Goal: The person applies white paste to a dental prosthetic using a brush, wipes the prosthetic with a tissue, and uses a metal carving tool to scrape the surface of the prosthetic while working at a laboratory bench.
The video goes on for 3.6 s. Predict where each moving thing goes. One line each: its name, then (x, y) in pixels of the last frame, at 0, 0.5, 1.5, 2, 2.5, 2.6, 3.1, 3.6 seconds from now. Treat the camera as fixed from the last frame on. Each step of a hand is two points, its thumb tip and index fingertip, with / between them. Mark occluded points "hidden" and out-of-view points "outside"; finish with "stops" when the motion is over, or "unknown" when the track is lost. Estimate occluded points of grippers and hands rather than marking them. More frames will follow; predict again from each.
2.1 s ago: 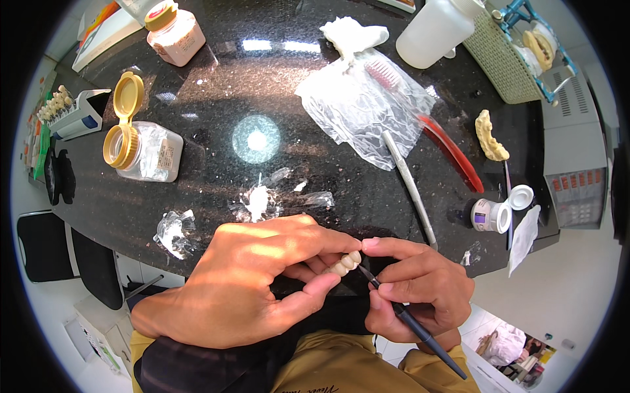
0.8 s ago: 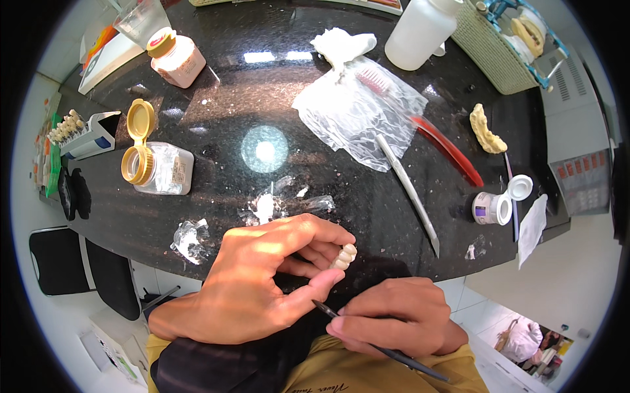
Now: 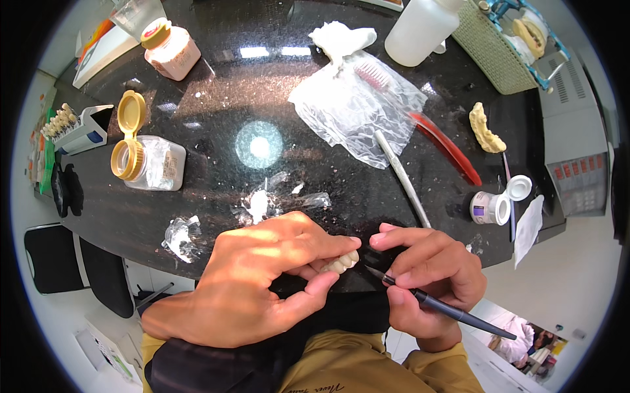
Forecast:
ivory dental bridge: (344, 262) (346, 265) (347, 264) (348, 264) (347, 264) (348, 264) (344, 259) (334, 253)
dark-handled fine brush: (439, 306) (434, 304) (430, 311) (428, 312) (425, 313) (425, 312) (427, 314) (417, 326)
left hand: (327, 274)/(353, 239) (324, 278)/(355, 243) (327, 279)/(357, 247) (324, 279)/(355, 244) (324, 279)/(356, 244) (325, 279)/(356, 244) (331, 276)/(351, 241) (331, 278)/(331, 242)
right hand: (380, 285)/(397, 277) (376, 287)/(400, 275) (371, 283)/(395, 282) (368, 282)/(395, 281) (368, 286)/(391, 283) (368, 285)/(392, 282) (376, 301)/(401, 293) (365, 302)/(388, 295)

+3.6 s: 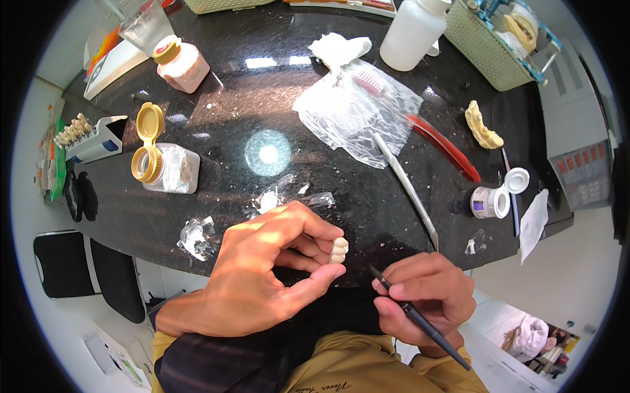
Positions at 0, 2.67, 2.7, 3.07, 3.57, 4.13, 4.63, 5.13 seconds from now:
ivory dental bridge: (339, 251) (337, 259) (337, 259) (344, 258) stops
dark-handled fine brush: (419, 319) (401, 316) (402, 316) (418, 313) (417, 311) (415, 311) (415, 312) hidden
left hand: (337, 275)/(335, 240) (333, 280)/(331, 247) (334, 280)/(331, 247) (333, 273)/(349, 239) stops
right hand: (369, 297)/(389, 288) (348, 286)/(368, 283) (348, 286)/(368, 283) (367, 290)/(388, 285) (363, 287)/(386, 278) (363, 286)/(391, 282) (362, 286)/(382, 279) unknown

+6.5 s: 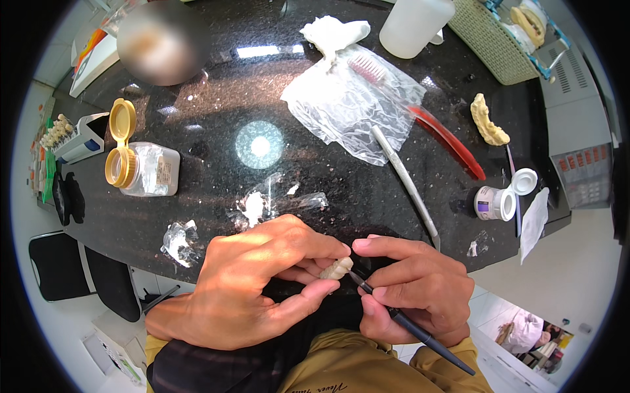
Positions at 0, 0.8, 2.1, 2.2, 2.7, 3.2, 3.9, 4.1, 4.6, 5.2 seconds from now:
dark-handled fine brush: (411, 326) (430, 316) (426, 320) (427, 320) (432, 318) (424, 310) (425, 327) (420, 329) stops
left hand: (332, 286)/(340, 250) (322, 286)/(356, 254) (321, 285)/(354, 253) (321, 285)/(354, 253) (324, 280)/(350, 247) (328, 275)/(353, 236) (329, 282)/(327, 263) stops
right hand: (354, 293)/(376, 293) (374, 287)/(391, 287) (368, 288)/(385, 289) (369, 289)/(387, 290) (378, 290)/(398, 289) (367, 289)/(390, 277) (367, 303)/(385, 293) (362, 302)/(379, 292) (356, 305)/(374, 288) (355, 306)/(375, 289)

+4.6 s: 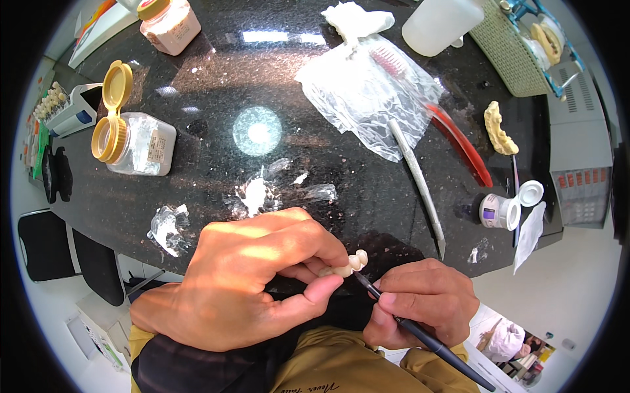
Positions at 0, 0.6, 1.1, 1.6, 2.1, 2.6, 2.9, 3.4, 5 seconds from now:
dark-handled fine brush: (422, 335) (422, 334) (425, 332) (424, 334) (435, 326) (386, 357) (416, 352) (449, 320) (430, 327)
right hand: (356, 306)/(380, 291) (355, 308)/(382, 291) (359, 306)/(384, 291) (357, 308)/(381, 292) (373, 306)/(398, 292) (350, 341)/(338, 330) (354, 336)/(365, 326) (378, 297)/(405, 288) (363, 292)/(386, 285)

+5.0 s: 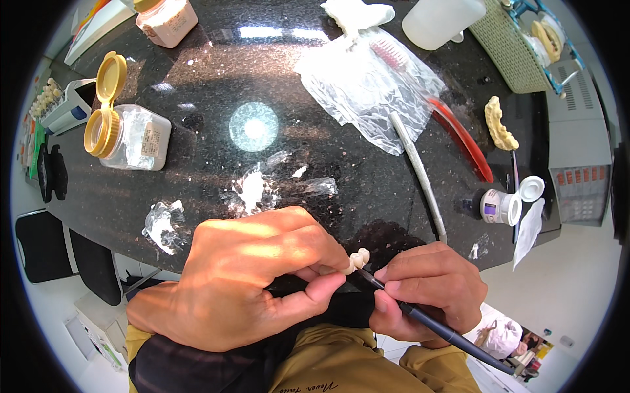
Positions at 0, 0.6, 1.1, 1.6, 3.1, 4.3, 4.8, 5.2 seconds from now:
dark-handled fine brush: (433, 324) (435, 325) (442, 324) (379, 350) (454, 312) stops
right hand: (365, 289)/(389, 281) (367, 291)/(390, 283) (375, 296)/(400, 290) (321, 334)/(334, 326) (371, 288)/(397, 278) stops

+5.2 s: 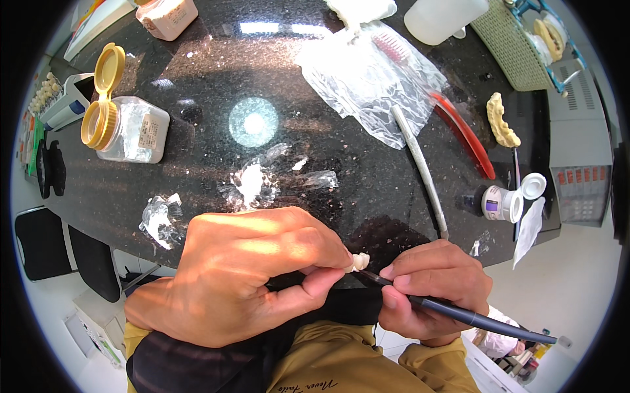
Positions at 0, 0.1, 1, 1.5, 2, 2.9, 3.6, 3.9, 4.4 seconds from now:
ivory dental bridge: (358, 261) (359, 261) (358, 262) (354, 266) (352, 252) (348, 235) (337, 225) (333, 229) (336, 233)
dark-handled fine brush: (454, 311) (454, 312) (456, 311) (478, 296) (390, 359) (428, 324) (419, 316) (405, 323) (400, 321)
left hand: (330, 273)/(338, 265) (330, 273)/(338, 265) (330, 273)/(339, 265) (323, 262)/(334, 256) (326, 266)/(325, 253) (327, 252)/(335, 201) (326, 251)/(334, 208) (329, 255)/(329, 209) (328, 258)/(328, 214)
right hand: (373, 288)/(399, 280) (372, 288)/(398, 279) (374, 286)/(401, 279) (399, 286)/(436, 273) (327, 348)/(345, 336) (372, 293)/(405, 283) (359, 287)/(395, 276) (343, 291)/(373, 285) (337, 283)/(372, 280)

